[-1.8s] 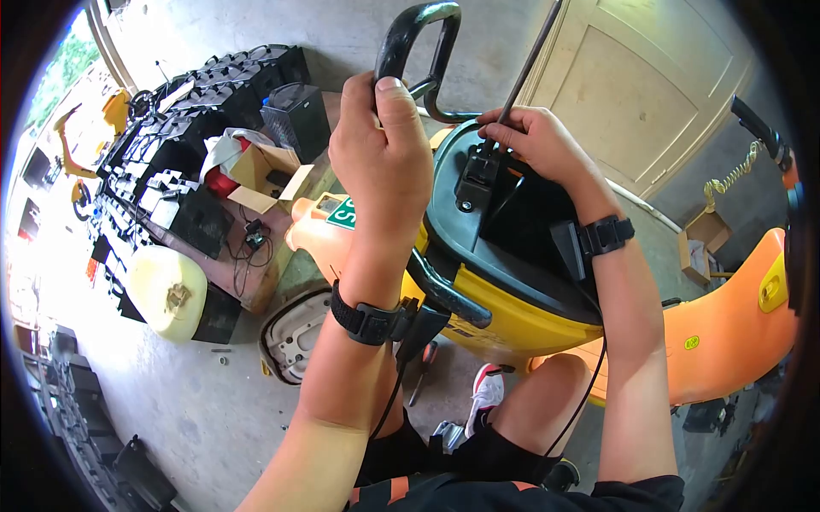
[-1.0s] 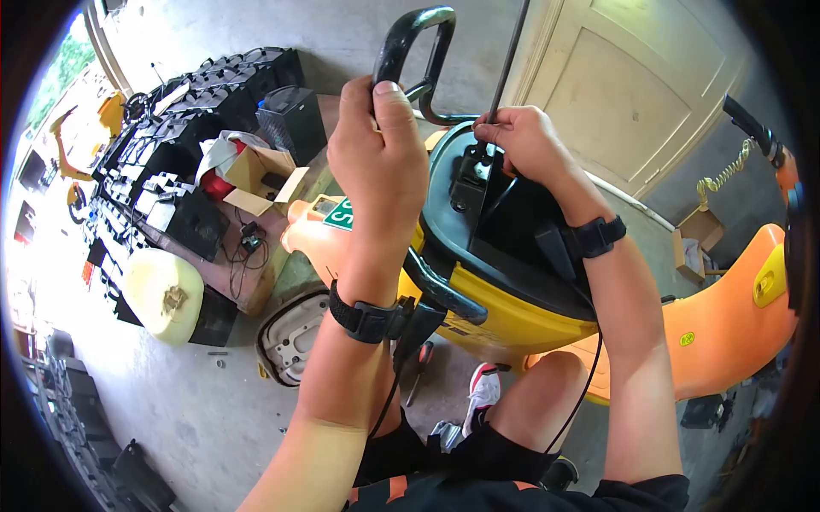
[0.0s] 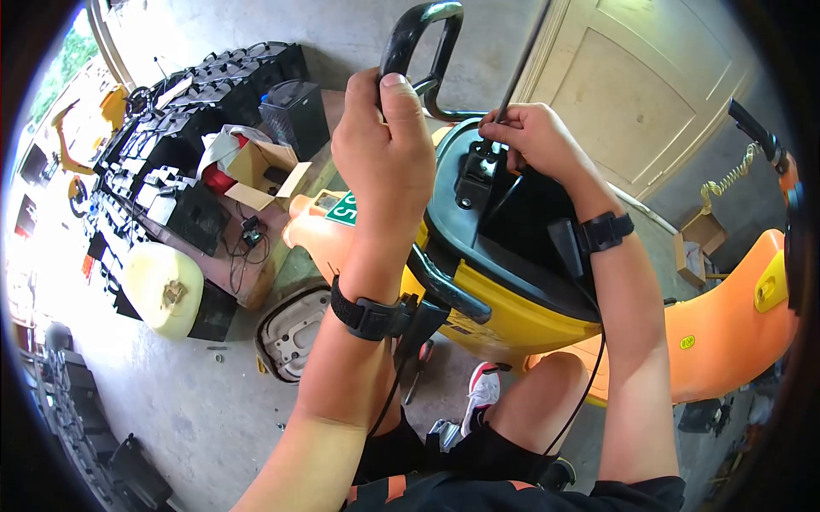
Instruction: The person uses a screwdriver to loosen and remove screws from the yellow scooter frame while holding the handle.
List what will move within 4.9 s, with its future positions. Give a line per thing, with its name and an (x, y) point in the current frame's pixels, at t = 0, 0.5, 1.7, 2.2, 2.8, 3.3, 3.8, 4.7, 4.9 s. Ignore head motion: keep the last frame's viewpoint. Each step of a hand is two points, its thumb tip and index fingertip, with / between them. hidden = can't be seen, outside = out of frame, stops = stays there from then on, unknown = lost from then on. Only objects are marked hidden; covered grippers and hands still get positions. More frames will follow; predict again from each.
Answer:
right hand: (486, 129)/(484, 129) (484, 129)/(483, 126) (491, 117)/(488, 119) (490, 120)/(488, 112) (495, 119)/(489, 117) (492, 118)/(488, 113) (498, 97)/(479, 104) (480, 70)/(505, 112) (480, 68)/(494, 110)

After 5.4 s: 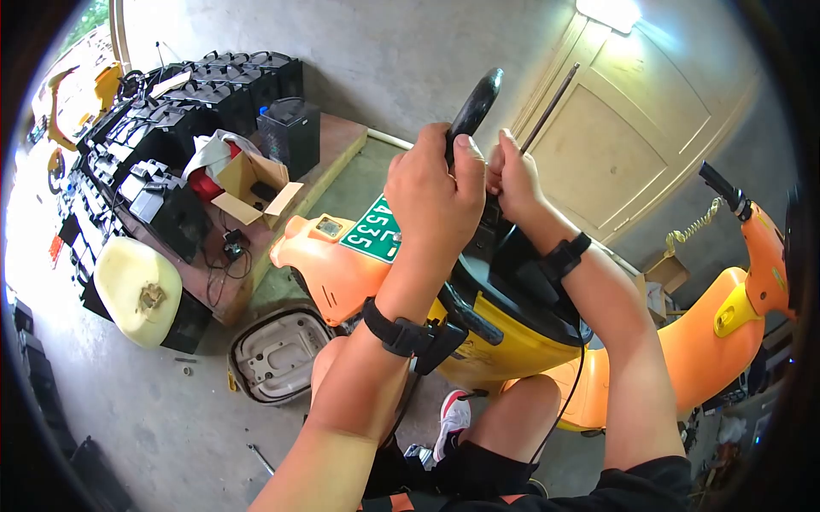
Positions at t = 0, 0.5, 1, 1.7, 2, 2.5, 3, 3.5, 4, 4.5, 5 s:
long thin metal screwdriver: (534, 133) (535, 133) (536, 135) (531, 125) (540, 132) (534, 125) (533, 128) (534, 130) (532, 126) (538, 130) (550, 142)

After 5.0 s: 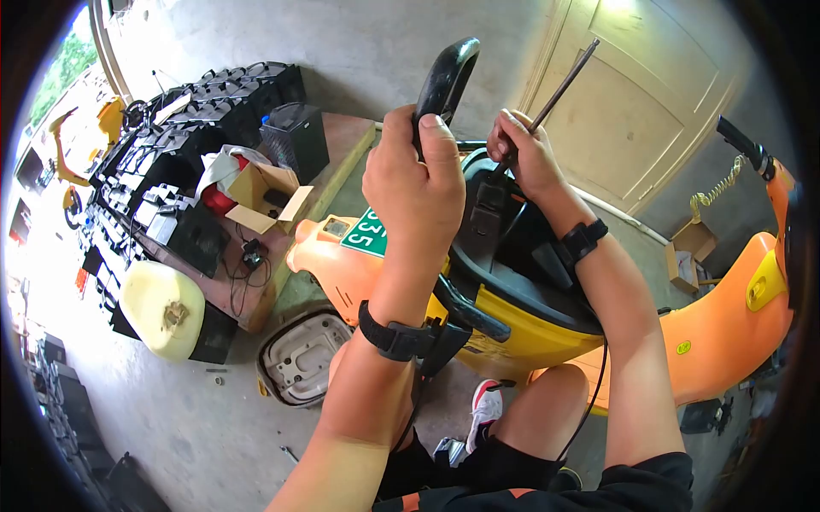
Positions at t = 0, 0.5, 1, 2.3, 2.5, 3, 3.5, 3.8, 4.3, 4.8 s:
long thin metal screwdriver: (546, 110) (531, 97) (537, 104) (541, 102) (545, 104) (556, 104) (556, 106) (530, 115) (550, 116) (533, 116)
left hand: (432, 120)/(427, 121) (428, 120)/(425, 121) (420, 116)/(431, 127) stops
right hand: (502, 109)/(502, 135) (493, 102)/(474, 133) (498, 105)/(486, 157) (502, 121)/(492, 149) (505, 120)/(488, 144) (540, 98)/(529, 132) (530, 110)/(533, 146) (510, 130)/(517, 170) (523, 111)/(515, 150) (508, 133)/(516, 173)

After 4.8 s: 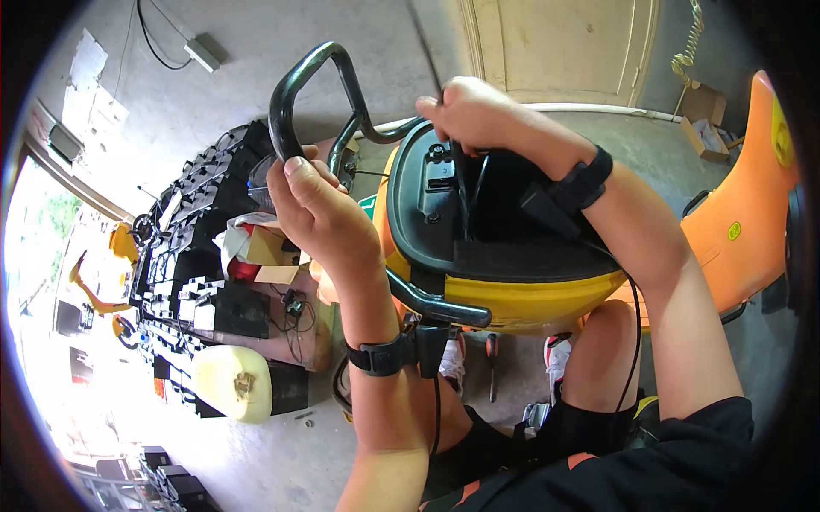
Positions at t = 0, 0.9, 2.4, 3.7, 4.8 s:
long thin metal screwdriver: (433, 72) (442, 68) (422, 61) (408, 54) (421, 65)
right hand: (416, 104)/(451, 136) (407, 91)/(438, 121) (398, 117)/(433, 132) (385, 85)/(408, 127) (388, 99)/(411, 120)

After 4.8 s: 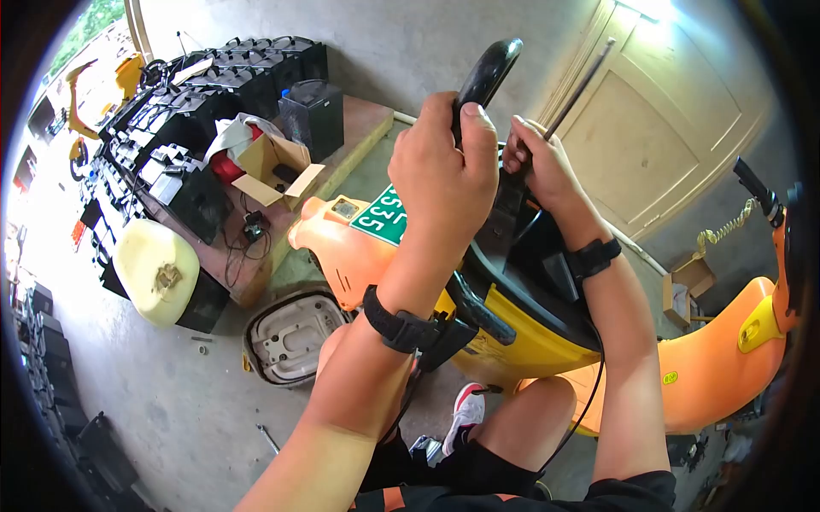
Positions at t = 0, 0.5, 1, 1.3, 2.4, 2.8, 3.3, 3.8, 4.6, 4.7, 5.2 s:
left hand: (470, 107)/(462, 112) (475, 107)/(467, 113) (475, 107)/(464, 113) (472, 108)/(463, 113) (554, 312)/(554, 287) (544, 399)/(548, 393) (425, 92)/(439, 86) (457, 97)/(472, 129) (458, 96)/(466, 136) (463, 98)/(461, 138) (457, 94)/(469, 136)
right hand: (516, 117)/(521, 145) (544, 106)/(532, 137) (530, 106)/(522, 158) (532, 103)/(523, 145) (526, 122)/(522, 153) (524, 124)/(519, 152) (537, 120)/(525, 141) (531, 120)/(515, 142) (537, 105)/(523, 128) (536, 106)/(523, 134) (531, 108)/(515, 140)

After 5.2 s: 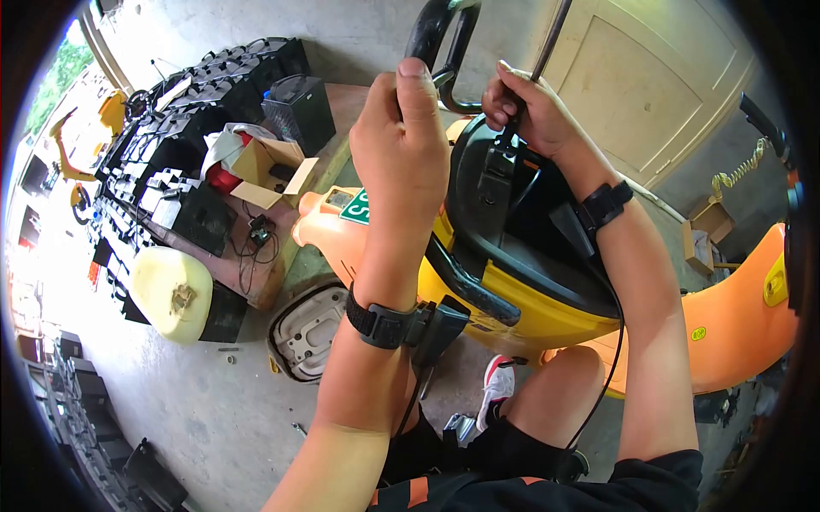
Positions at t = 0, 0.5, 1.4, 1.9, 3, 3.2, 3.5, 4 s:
right hand: (504, 60)/(493, 98) (507, 55)/(508, 118) (499, 66)/(503, 103) (502, 62)/(500, 105) (518, 60)/(503, 86) (504, 64)/(484, 98) (503, 64)/(486, 104) (506, 62)/(492, 97)

